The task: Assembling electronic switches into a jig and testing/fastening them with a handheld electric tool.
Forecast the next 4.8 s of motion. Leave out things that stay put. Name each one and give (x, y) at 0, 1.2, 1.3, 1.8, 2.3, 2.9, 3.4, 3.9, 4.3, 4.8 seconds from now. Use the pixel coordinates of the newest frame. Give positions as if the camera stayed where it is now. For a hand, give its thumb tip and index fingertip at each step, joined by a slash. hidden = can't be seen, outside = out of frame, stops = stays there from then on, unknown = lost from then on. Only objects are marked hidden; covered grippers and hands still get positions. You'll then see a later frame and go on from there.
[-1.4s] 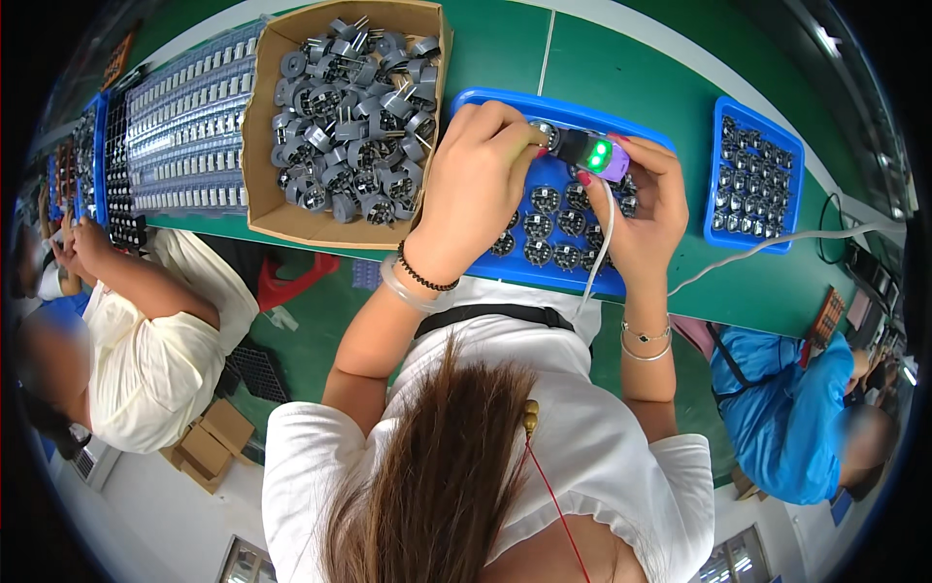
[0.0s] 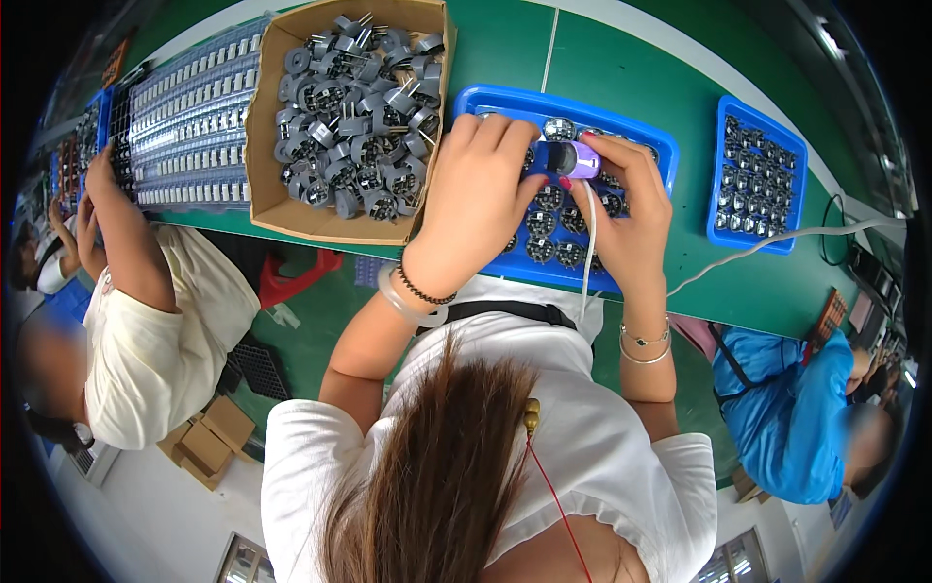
purple handheld tester with white cable: (571, 159) (626, 184) (612, 171) (544, 121) (617, 138) (543, 158) (624, 193) (571, 209) (595, 205) (606, 228)
left hand: (522, 167)/(532, 132) (535, 179)/(548, 147) (501, 168)/(518, 131) (482, 143)/(482, 119) (514, 134)/(515, 132) (487, 173)/(487, 154) (496, 162)/(495, 159) (500, 206)/(501, 195) (506, 205)/(505, 198) (506, 221)/(507, 199)
right hand: (570, 181)/(585, 138) (614, 209)/(659, 165) (599, 198)/(642, 150) (552, 143)/(554, 99) (615, 164)/(645, 123) (551, 181)/(557, 138) (622, 218)/(661, 179) (573, 233)/(594, 195) (597, 230)/(629, 193) (602, 251)/(635, 214)

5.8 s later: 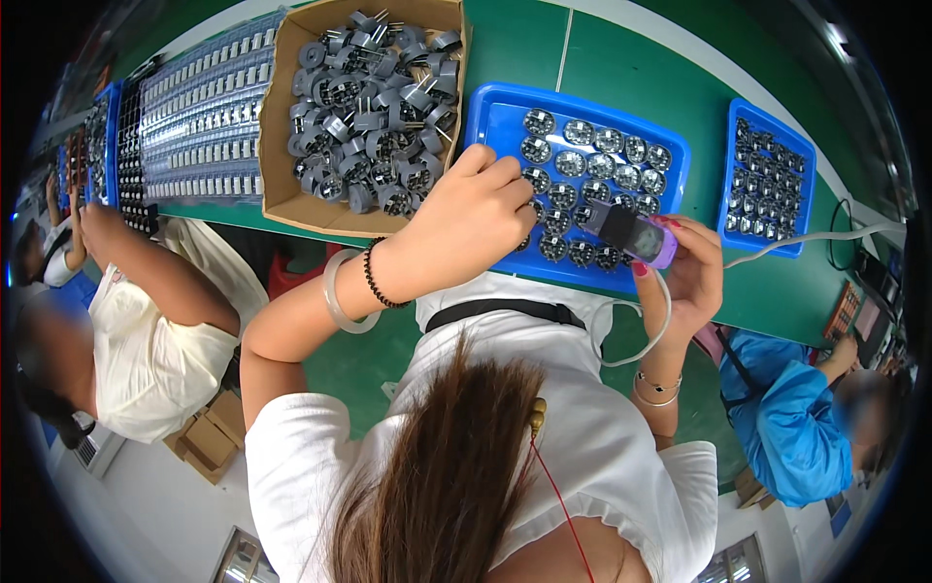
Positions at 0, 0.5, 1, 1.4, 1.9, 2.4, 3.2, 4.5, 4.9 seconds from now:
purple handheld tester with white cable: (636, 236) (579, 269) (638, 249) (589, 227) (559, 206) (629, 198) (568, 232) (566, 263) (616, 246)
round grey circuit module: hidden hidden (493, 179) (496, 179) (516, 185) (539, 115) outside stops
left hand: (509, 231)/(510, 223) (509, 264)/(511, 255) (500, 264)/(507, 252) (474, 196)/(479, 181) (497, 198)/(499, 191) (499, 147)/(503, 129) (502, 234)/(509, 215) (497, 259)/(504, 251) (494, 217)/(497, 206)
right hand: (631, 262)/(668, 225) (583, 285)/(603, 251) (624, 274)/(663, 237) (586, 250)/(614, 211) (564, 228)/(582, 186) (623, 225)/(660, 184) (571, 252)/(593, 216) (569, 282)/(587, 246) (605, 271)/(642, 239)

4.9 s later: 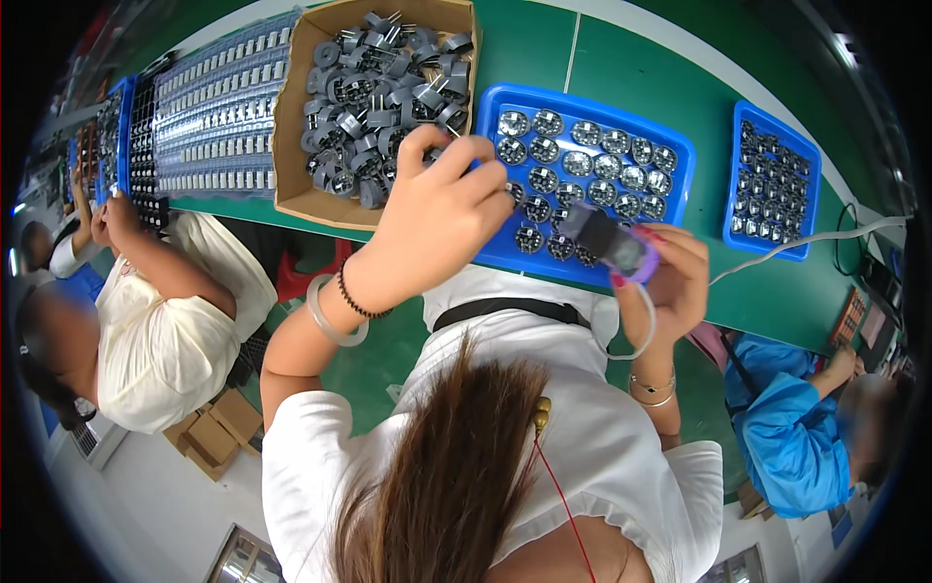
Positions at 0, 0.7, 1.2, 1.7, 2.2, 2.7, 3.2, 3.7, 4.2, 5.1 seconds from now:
purple handheld tester with white cable: (616, 246) (738, 269) (725, 265) (694, 315) (680, 363) (732, 354) (738, 293) (698, 209) (735, 201) (677, 195)
blue tray of round modules: (580, 188) (566, 188) (594, 133) (608, 71) (604, 63) stops
blue tray of round modules: (772, 182) (769, 189) (768, 189) (745, 235) (707, 266) (701, 287) (664, 268) (598, 228) (589, 216) (589, 216)
round grey circuit module: hidden hidden hidden hidden hidden hidden (670, 186) (670, 186) (639, 160) (561, 108)
left hand: (498, 216)/(500, 205) (518, 277)/(562, 240) (566, 216)/(585, 138) (591, 146)/(606, 42) (746, 189)/(772, 177) (697, 204)/(714, 201) (589, 220)/(636, 195) (481, 221)/(512, 174) (522, 162)/(529, 152) (543, 133)/(553, 124)
right hand: (605, 271)/(641, 239) (725, 250)/(745, 236) (712, 250)/(726, 245) (678, 301)/(694, 294) (664, 355)/(680, 352) (714, 346)/(731, 329) (721, 288)/(730, 267) (681, 205)/(687, 192) (725, 196)/(748, 181) (623, 206)/(675, 168)

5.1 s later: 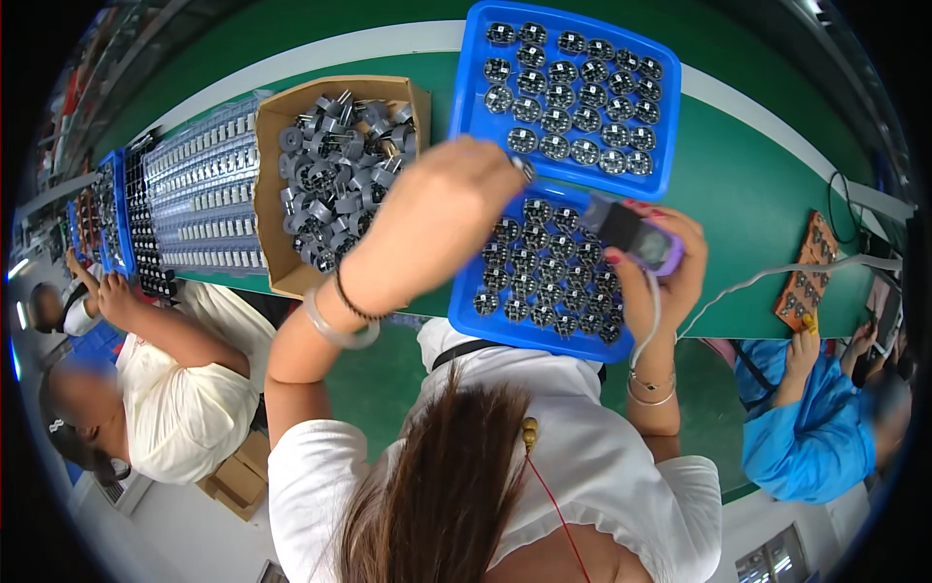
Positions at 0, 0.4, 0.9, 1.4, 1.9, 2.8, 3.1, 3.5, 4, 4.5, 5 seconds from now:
purple handheld tester with white cable: (641, 239) (630, 246) (582, 259) (590, 260) (605, 246) (571, 276) (588, 273) (611, 263) (611, 264) (701, 252) (603, 284)
round grey circuit module: (520, 169) (497, 113) stops
round grey circuit module: hidden (503, 230) (522, 233) (544, 236) (523, 199) (484, 136) stops
round grey circuit module: hidden hidden hidden hidden hidden (532, 251) (541, 243) (568, 232) (568, 163) (565, 97) (556, 114)
left hand: (505, 198)/(512, 188) (484, 135)/(488, 120) (499, 252)/(501, 242) (514, 258)/(527, 239) (475, 143)/(481, 145) (501, 277)/(504, 268) (515, 268)/(523, 252) (538, 254)/(551, 243) (546, 253)/(558, 241) (559, 113)/(564, 100) (470, 296)/(474, 287)
right hand: (589, 255)/(636, 214) (589, 261)/(636, 220) (559, 278)/(583, 234) (563, 273)/(592, 231) (576, 265)/(612, 222) (554, 291)/(573, 252) (565, 285)/(595, 248) (583, 274)/(617, 237) (587, 269)/(620, 233) (682, 259)/(720, 237) (584, 301)/(615, 260)

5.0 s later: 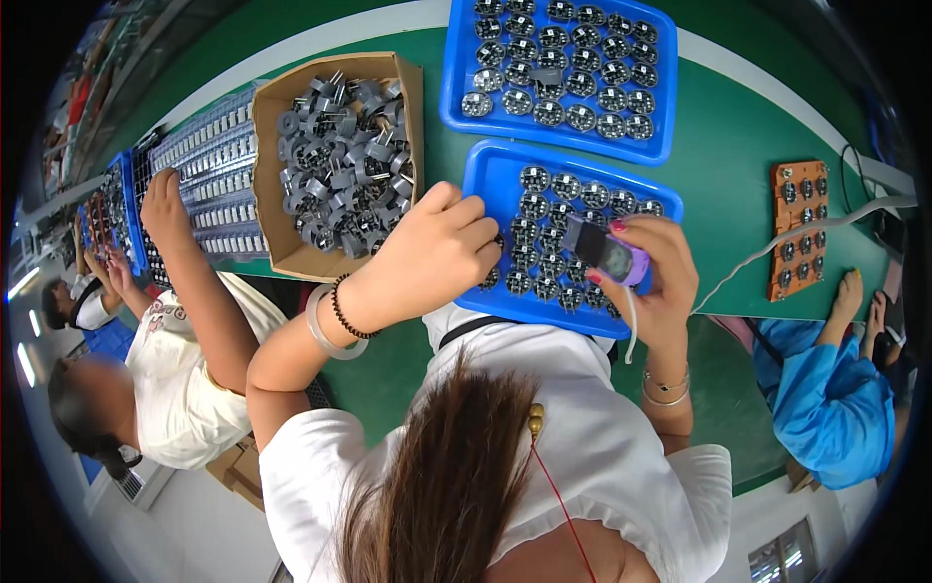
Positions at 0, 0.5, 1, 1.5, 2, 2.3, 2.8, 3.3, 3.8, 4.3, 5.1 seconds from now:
purple handheld tester with white cable: (607, 254) (586, 273) (646, 242) (562, 298) (564, 298) (648, 236) (688, 140) (639, 13) outside (804, 284) (762, 310)
blue tray of round modules: (561, 71) (561, 71) (561, 71) (561, 71) (561, 71) (561, 71) (562, 68) outside outside outside outside
blue tray of round modules: (564, 239) (564, 239) (564, 239) (564, 239) (564, 239) (564, 239) (564, 239) (564, 239) (564, 239) (565, 240) (562, 109)
orange jig board with modules: (798, 229) (798, 229) (798, 229) (798, 229) (798, 229) (798, 229) (798, 229) (798, 229) (798, 229) (795, 218) (782, 219)
round grey circuit module: (495, 245) (503, 174) (511, 98) (518, 105) (518, 105) (518, 105) (518, 105) hidden hidden hidden hidden
round grey circuit module: (488, 277) (488, 277) (488, 277) (497, 276) (520, 265) (508, 127) (486, 25) hidden hidden hidden hidden
left hand: (473, 270)/(476, 259) (520, 267)/(528, 254) (498, 117)/(496, 103) (474, 299)/(473, 291) (501, 297)/(509, 279) (491, 150)/(487, 144) (445, 17)/outside outside outside (562, 177)/(571, 162) (549, 26)/(554, 21)
right hand: (589, 271)/(618, 227) (560, 290)/(589, 247) (615, 267)/(659, 223) (554, 319)/(562, 284) (544, 314)/(565, 277) (626, 255)/(661, 213) (668, 137)/(673, 126) (616, 12)/(628, 6) outside (813, 264)/(829, 279) (757, 288)/(766, 288)

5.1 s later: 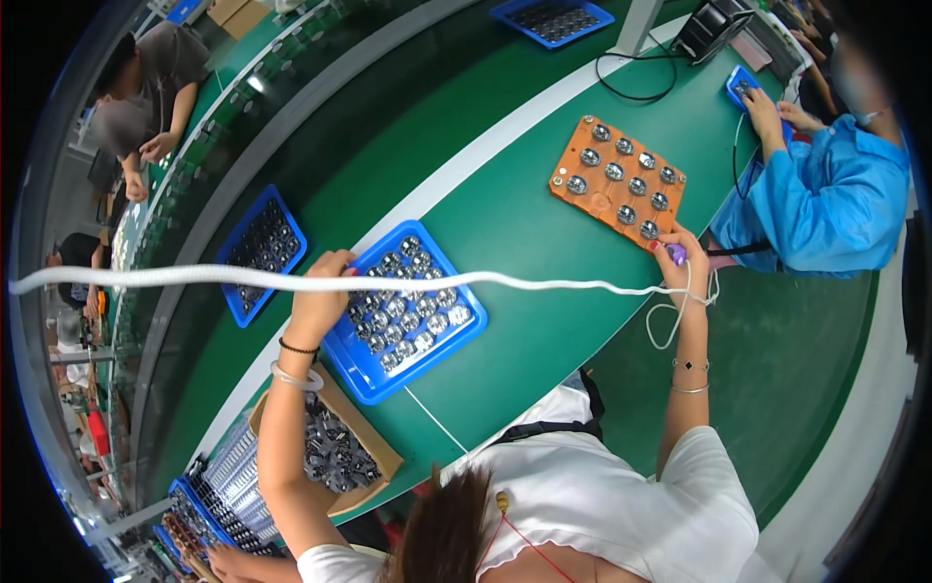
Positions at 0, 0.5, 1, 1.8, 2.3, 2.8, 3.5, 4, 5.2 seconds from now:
purple handheld tester with white cable: (676, 254) (695, 257) (677, 266) (574, 351) (577, 344) (549, 276) (529, 292) (530, 287) (538, 287)
blue tray of round modules: (399, 312) (408, 267) (432, 232) (435, 245) (422, 251) (405, 262) stops
orange jig board with modules: (617, 181) (620, 203) (591, 271) (470, 360) (467, 362) (461, 367) stops
left hand: (352, 270)/(352, 263) (362, 225)/(363, 217) (392, 189)/(393, 181) (389, 203)/(392, 191) (378, 207)/(383, 192) (482, 318)/(479, 311) (480, 325)/(470, 312) (340, 255)/(330, 252) (479, 326)/(482, 314)
right hand: (654, 247)/(662, 236) (674, 253)/(679, 249) (664, 274)/(666, 267) (558, 359)/(556, 353) (562, 356)/(563, 346) (538, 296)/(535, 261) (515, 319)/(512, 276) (519, 313)/(513, 277) (529, 314)/(525, 274)

